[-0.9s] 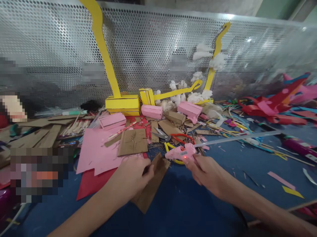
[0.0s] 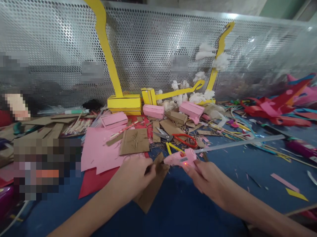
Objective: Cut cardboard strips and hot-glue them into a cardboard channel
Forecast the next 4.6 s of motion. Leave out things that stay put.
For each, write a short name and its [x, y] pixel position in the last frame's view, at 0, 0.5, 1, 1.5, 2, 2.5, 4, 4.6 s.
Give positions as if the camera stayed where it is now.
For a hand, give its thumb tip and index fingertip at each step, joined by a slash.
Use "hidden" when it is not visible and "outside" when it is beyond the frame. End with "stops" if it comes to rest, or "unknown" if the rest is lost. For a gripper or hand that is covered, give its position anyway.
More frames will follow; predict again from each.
pink hot glue gun: [181, 159] [180, 163] [177, 170] [198, 153] [244, 132] [234, 135] stops
right hand: [188, 169]/[190, 178] [188, 179]/[185, 177] [182, 176]/[189, 186] [201, 160]/[209, 176] [245, 137]/[247, 147] [234, 139]/[236, 146] [178, 188]/[165, 179] [179, 189]/[166, 179]

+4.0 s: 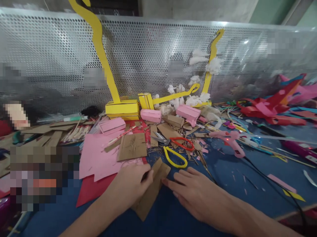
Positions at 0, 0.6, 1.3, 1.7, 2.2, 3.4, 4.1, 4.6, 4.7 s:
glued brown cardboard channel: [151, 188] [151, 189] [146, 156] [153, 153] [152, 165] [152, 169] [153, 169] [151, 174] [153, 176]
left hand: [150, 169]/[145, 183] [151, 170]/[148, 181] [139, 153]/[134, 165] [146, 162]/[142, 162] [153, 178]/[145, 153] [147, 161]/[149, 153] [143, 155]/[144, 145] [145, 158]/[143, 164] [146, 160]/[143, 166]
right hand: [175, 193]/[163, 184] [177, 194]/[163, 184] [154, 149]/[160, 156] [162, 156]/[165, 160] [161, 155]/[155, 156] [158, 148]/[158, 155] [157, 162]/[163, 169] [154, 158]/[158, 167] [154, 157]/[156, 166]

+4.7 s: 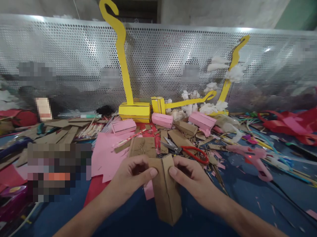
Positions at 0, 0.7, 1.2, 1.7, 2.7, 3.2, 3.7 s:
glued brown cardboard channel: [166, 189] [168, 194] [168, 194] [169, 196] [174, 197] [173, 197] [177, 200]
left hand: [160, 170]/[155, 175] [160, 175]/[157, 183] [160, 175]/[156, 183] [161, 174]/[156, 181] [163, 175]/[156, 180] [163, 176]/[157, 181] [162, 179]/[157, 188]
right hand: [169, 168]/[169, 178] [169, 172]/[171, 183] [170, 173]/[170, 184] [169, 171]/[172, 184] [168, 175]/[176, 187] [168, 175]/[175, 188] [170, 174]/[171, 185]

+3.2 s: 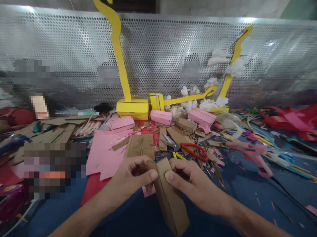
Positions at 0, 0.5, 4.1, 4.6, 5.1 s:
glued brown cardboard channel: [171, 196] [175, 198] [164, 182] stops
left hand: [160, 174]/[155, 179] [159, 177]/[154, 186] [162, 181]/[161, 163] [164, 184]/[161, 167] [165, 182]/[160, 168]
right hand: [165, 173]/[173, 186] [167, 172]/[169, 183] [164, 180]/[164, 184] [163, 180]/[166, 184] [163, 178]/[170, 184]

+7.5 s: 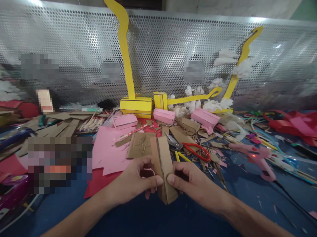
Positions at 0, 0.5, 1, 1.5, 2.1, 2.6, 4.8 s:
glued brown cardboard channel: [164, 170] [165, 160] [162, 158] [164, 148] [152, 158] [159, 163] [140, 141]
left hand: [166, 179]/[162, 172] [168, 184]/[164, 172] [167, 181]/[163, 177] [164, 168]/[163, 158] [155, 158]/[159, 150] [158, 164]/[163, 154] [139, 139]/[138, 134]
right hand: [168, 181]/[159, 187] [168, 171]/[164, 174] [165, 179]/[161, 180] [166, 167]/[164, 171] [160, 183]/[161, 178] [168, 159]/[166, 159] [197, 186]/[191, 186]

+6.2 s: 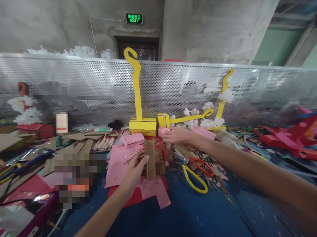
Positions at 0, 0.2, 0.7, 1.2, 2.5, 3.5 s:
glued brown cardboard channel: [151, 159] [150, 159] [156, 161] [162, 166] [165, 169] [170, 181]
flat brown cardboard strip: [168, 149] [165, 139] [177, 149] [173, 161] [173, 164] [185, 177]
left hand: [151, 156]/[148, 153] [150, 156]/[148, 153] [155, 159]/[153, 156] [163, 164]/[159, 159] [169, 172]/[166, 160] [168, 191]/[173, 169]
right hand: [168, 145]/[163, 141] [167, 136]/[163, 131] [180, 154]/[175, 160] [177, 165]/[180, 171] [176, 172]/[181, 175] [181, 179]/[178, 178]

